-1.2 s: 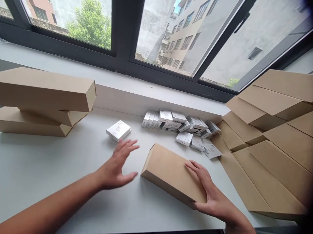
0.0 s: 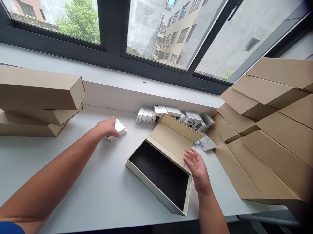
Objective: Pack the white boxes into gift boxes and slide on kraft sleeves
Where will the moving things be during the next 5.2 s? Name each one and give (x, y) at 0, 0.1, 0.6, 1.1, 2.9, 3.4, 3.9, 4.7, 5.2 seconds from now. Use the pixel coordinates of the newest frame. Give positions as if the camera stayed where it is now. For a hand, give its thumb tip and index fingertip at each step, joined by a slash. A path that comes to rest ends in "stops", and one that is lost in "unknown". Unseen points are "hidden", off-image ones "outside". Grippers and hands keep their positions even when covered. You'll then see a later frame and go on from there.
kraft gift box: (161, 170) (161, 170) (157, 177) (155, 173) (157, 180) (157, 180) (154, 162) (153, 166) (160, 162)
pair of small white boxes: (115, 129) (113, 131) (145, 173) (140, 169) stops
pair of small white boxes: (142, 115) (142, 115) (142, 115) (138, 115) (172, 163) (174, 177) (164, 174) (174, 174) (174, 174)
left hand: (117, 136)/(116, 126) (114, 137)/(116, 124) (137, 183)/(146, 170) (140, 120)/(136, 109) (169, 195)/(169, 129) (143, 137)/(135, 122) (143, 126)/(135, 116) (142, 118)/(139, 113) (139, 138)/(147, 129)
right hand: (184, 158)/(190, 149) (183, 158)/(185, 149) (172, 165)/(170, 149) (174, 167)/(166, 152) (172, 165)/(180, 139) (179, 173)/(155, 164) (157, 182)/(155, 161) (225, 164)/(204, 155) (195, 154)/(189, 144)

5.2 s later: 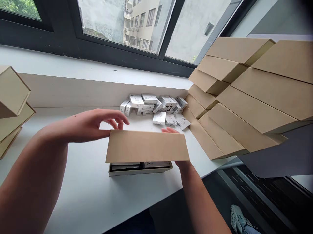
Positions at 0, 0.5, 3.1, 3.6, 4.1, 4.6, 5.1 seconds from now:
kraft gift box: (144, 151) outside stops
kraft gift box: (286, 62) (286, 62) hidden hidden (135, 154) (134, 160) (132, 157)
left hand: (113, 135)/(121, 122) (105, 163)/(119, 136) (129, 148)/(131, 141) (129, 147)/(130, 138) (108, 128)/(116, 132) (122, 136)/(118, 137) (127, 144)/(114, 146)
right hand: (172, 136)/(167, 127) (197, 167)/(172, 139) unknown

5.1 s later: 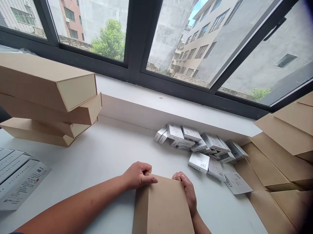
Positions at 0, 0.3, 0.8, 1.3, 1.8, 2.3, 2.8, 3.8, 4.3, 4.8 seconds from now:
kraft gift box: (163, 208) (157, 210) (183, 232) (157, 206) stops
small white box: hidden hidden (115, 217) (97, 191) (83, 179) (110, 153) (110, 153) (120, 151) (101, 146) (93, 144)
small white box: hidden hidden hidden hidden (107, 135) (107, 135) (102, 133) (120, 147) (99, 141) (78, 129)
left hand: (158, 182)/(142, 175) (154, 168)/(144, 166) (168, 183)/(159, 130) (98, 209)/(120, 174) (92, 185)/(86, 163) (115, 146)/(103, 131) (100, 132)/(97, 125) (114, 161)/(114, 144) (101, 146)/(98, 145) (83, 127)/(85, 129)

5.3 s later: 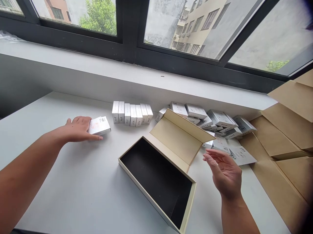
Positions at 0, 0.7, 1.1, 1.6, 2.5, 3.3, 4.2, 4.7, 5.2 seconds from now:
small white box: (99, 127) (147, 161) (150, 170) (154, 165) (128, 169) stops
small white box: (91, 125) (139, 155) (150, 166) (153, 162) (134, 163) stops
pair of small white boxes: (118, 111) (118, 111) (118, 111) (118, 111) (118, 111) (119, 107) (186, 147) (187, 164) (181, 163)
left hand: (101, 135)/(93, 121) (124, 165)/(139, 139) (130, 167)/(148, 157) (159, 172)/(149, 141) (122, 113)/(107, 98) (127, 105)/(116, 98) (187, 173)/(171, 129) (201, 206)/(181, 134) (196, 200)/(185, 148)
right hand: (206, 156)/(206, 151) (195, 160)/(195, 154) (193, 160)/(191, 155) (195, 160)/(195, 153) (195, 160)/(194, 150) (194, 158)/(193, 149) (208, 173)/(203, 135) (193, 197)/(188, 130) (175, 174)/(225, 166)

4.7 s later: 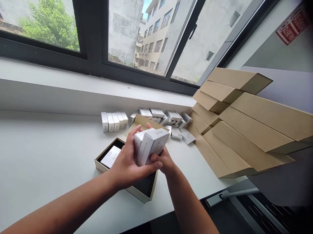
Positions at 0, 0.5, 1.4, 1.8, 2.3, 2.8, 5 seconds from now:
kraft gift box: (130, 170) (130, 170) (130, 170) (138, 168) (139, 170) outside outside
kraft gift box: (274, 118) (274, 118) (274, 118) (274, 118) (274, 118) (274, 118) (287, 115)
pair of small white boxes: (151, 146) (145, 144) (146, 160) (145, 171) (151, 175) hidden hidden
left hand: (158, 163)/(143, 127) (148, 152)/(148, 135) (140, 177)/(145, 134) (129, 150)/(127, 138) (125, 141)/(126, 138) (112, 128)/(121, 131) unknown
right hand: (151, 157)/(149, 125) (144, 153)/(158, 133) (143, 179)/(146, 140) (150, 186)/(143, 162) (162, 134)/(166, 128) (200, 227)/(183, 184) outside

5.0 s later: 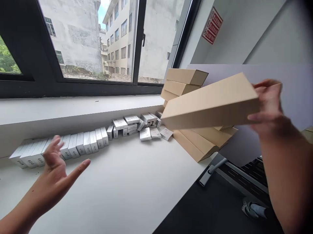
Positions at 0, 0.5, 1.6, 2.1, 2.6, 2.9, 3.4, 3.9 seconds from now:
kraft gift box: (213, 105) (119, 187) (119, 208) (118, 212) (118, 204) stops
pair of small white boxes: (24, 155) (24, 155) (24, 155) (29, 156) (32, 155) (36, 152) (23, 155) outside
right hand: (241, 102)/(244, 86) (138, 159)/(137, 148) (154, 205)/(140, 167) (149, 155)/(153, 150) (147, 159)/(152, 153) stops

